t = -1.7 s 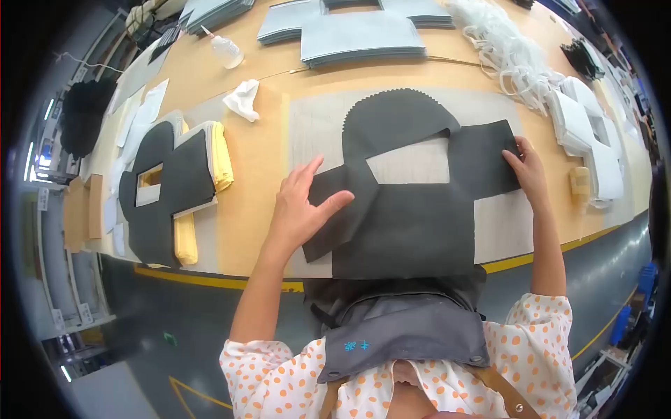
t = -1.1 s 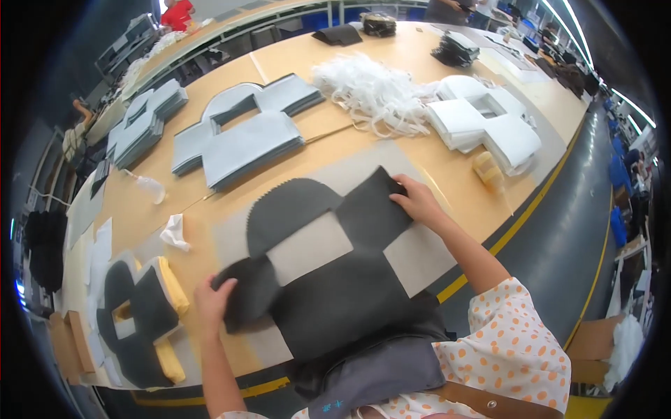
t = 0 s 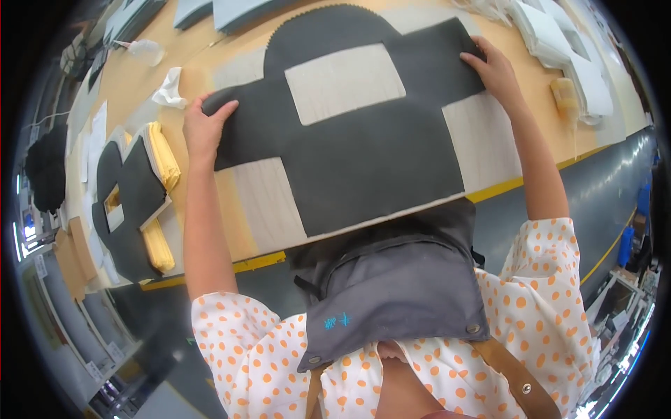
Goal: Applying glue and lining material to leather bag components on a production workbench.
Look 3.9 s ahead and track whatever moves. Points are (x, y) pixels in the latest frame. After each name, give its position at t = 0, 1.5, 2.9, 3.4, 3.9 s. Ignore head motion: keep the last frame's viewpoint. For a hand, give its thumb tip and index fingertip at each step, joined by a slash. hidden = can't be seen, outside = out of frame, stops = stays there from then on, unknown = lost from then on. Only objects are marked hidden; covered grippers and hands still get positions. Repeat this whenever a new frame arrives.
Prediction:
white lining sheet: hidden hidden (574, 56) (566, 36) outside
left hand: (234, 101)/(217, 95) (342, 222)/(318, 183) unknown
right hand: (465, 55)/(467, 40) (428, 172)/(437, 127) (544, 39)/(547, 39) (588, 43)/(583, 45) outside

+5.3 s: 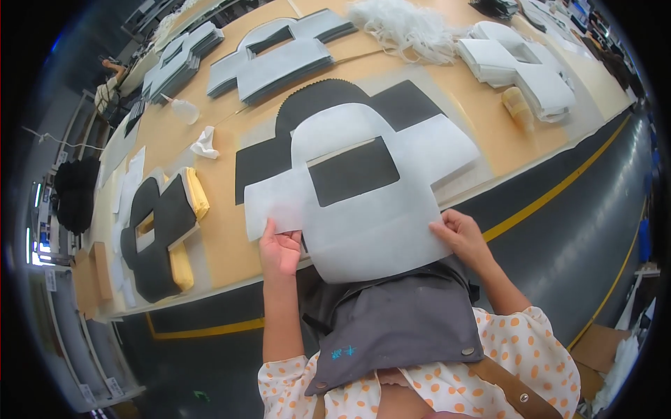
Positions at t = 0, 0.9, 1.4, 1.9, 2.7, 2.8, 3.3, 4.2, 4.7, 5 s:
white lining sheet: (344, 138) (342, 145) (302, 156) stops
amber glue squeeze bottle: (517, 106) (517, 106) (519, 105) (518, 79) (323, 111) (308, 123) (267, 167) (264, 183) (270, 183) (278, 184)
left hand: (268, 216)/(276, 205) (384, 255)/(372, 214) (385, 263)/(374, 222) (340, 240)/(316, 204) (275, 230)/(265, 215) (276, 230)/(265, 215) (279, 230)/(267, 214) (282, 232)/(269, 213) unknown
right hand: (432, 225)/(435, 230) (504, 141)/(506, 140) (516, 111)/(533, 101) (522, 79)/(512, 70) (333, 104)/(334, 103) (314, 118)/(319, 109) (273, 188)/(289, 134) (282, 226)/(276, 158) (288, 228)/(284, 159) (295, 229)/(292, 159)

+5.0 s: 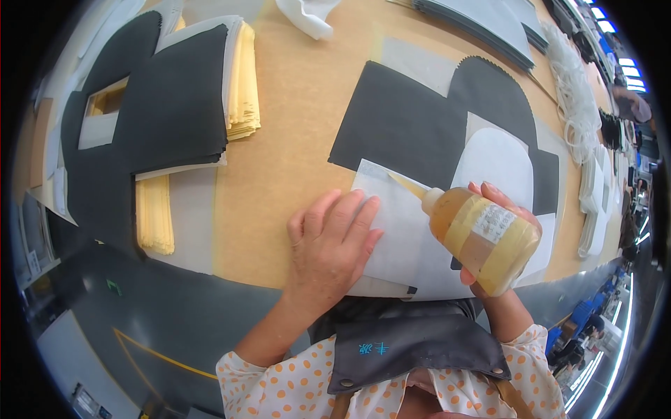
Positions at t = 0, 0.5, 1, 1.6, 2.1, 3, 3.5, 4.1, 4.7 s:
amber glue squeeze bottle: (482, 236) (492, 252) (501, 263) (510, 268) (513, 255) (525, 220) (532, 202) (545, 195) (559, 198)
right hand: (440, 285)/(508, 208) (451, 298)/(516, 229) (460, 314)/(523, 246) (478, 308)/(529, 243) (474, 294)/(536, 239) (487, 260)/(545, 205) (498, 234)/(552, 189) (516, 212)/(565, 184) (549, 209)/(578, 192)

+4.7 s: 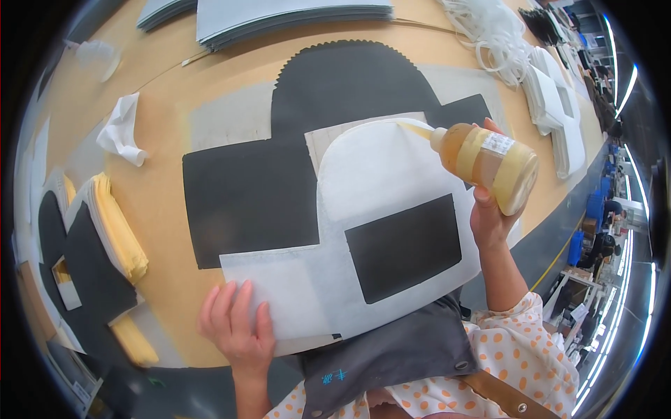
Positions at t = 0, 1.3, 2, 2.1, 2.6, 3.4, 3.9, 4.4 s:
amber glue squeeze bottle: (486, 163) (509, 160) (519, 174) (520, 175) (532, 177) (512, 142) (524, 158) (528, 174)
right hand: (471, 191)/(515, 138) (507, 178)/(531, 138) (526, 195)/(534, 151) (527, 197)/(535, 153) (542, 197)/(540, 152) (517, 165)/(521, 120) (531, 182)/(534, 132) (538, 199)/(540, 147)

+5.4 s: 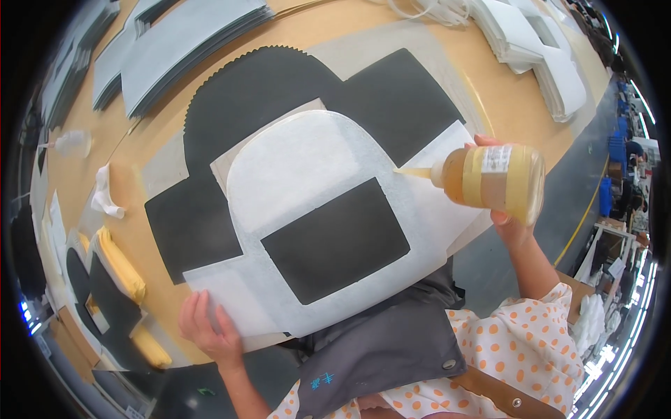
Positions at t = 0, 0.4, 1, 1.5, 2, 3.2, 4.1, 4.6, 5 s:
white lining sheet: (313, 196) (313, 196) (313, 196) (313, 196) (313, 196) (313, 196) (85, 321) (108, 308) (110, 323)
amber glue squeeze bottle: (491, 179) (487, 217) (491, 216) (505, 203) (521, 176) (549, 115) stops
right hand: (494, 223)/(504, 137) (473, 253)/(506, 189) (473, 270)/(515, 187) (481, 246)/(528, 179) (505, 204)/(544, 154) (482, 154)/(498, 136) outside (181, 300)/(172, 298) (234, 288)/(211, 270)

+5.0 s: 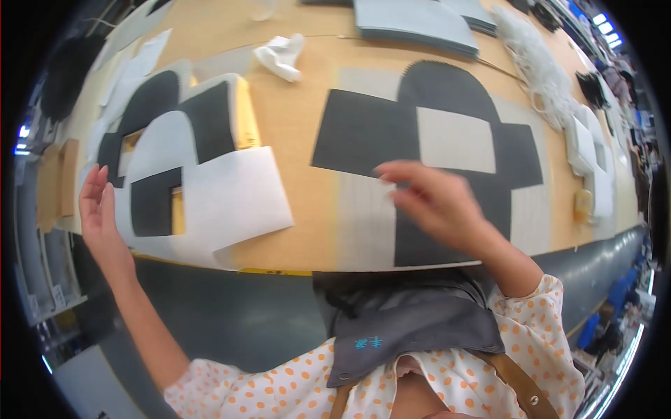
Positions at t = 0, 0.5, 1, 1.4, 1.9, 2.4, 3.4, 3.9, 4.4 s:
amber glue squeeze bottle: (583, 205) (582, 206) (582, 207) (598, 192) (509, 93) (482, 91) (517, 109) (536, 124) (543, 130)
left hand: (110, 185)/(101, 167) (405, 324)/(401, 359) outside (366, 248)/(361, 216) (348, 236)/(349, 222) (359, 243)/(354, 227) (354, 242)/(349, 226) (349, 241)/(344, 225) (345, 241)/(341, 224)
right hand: (401, 193)/(393, 168) (587, 205)/(587, 199) (579, 202)/(585, 201) (606, 197)/(598, 177) (525, 104)/(513, 78) (482, 110)/(492, 70) (517, 127)/(526, 92) (533, 138)/(546, 108) (549, 135)/(554, 118)

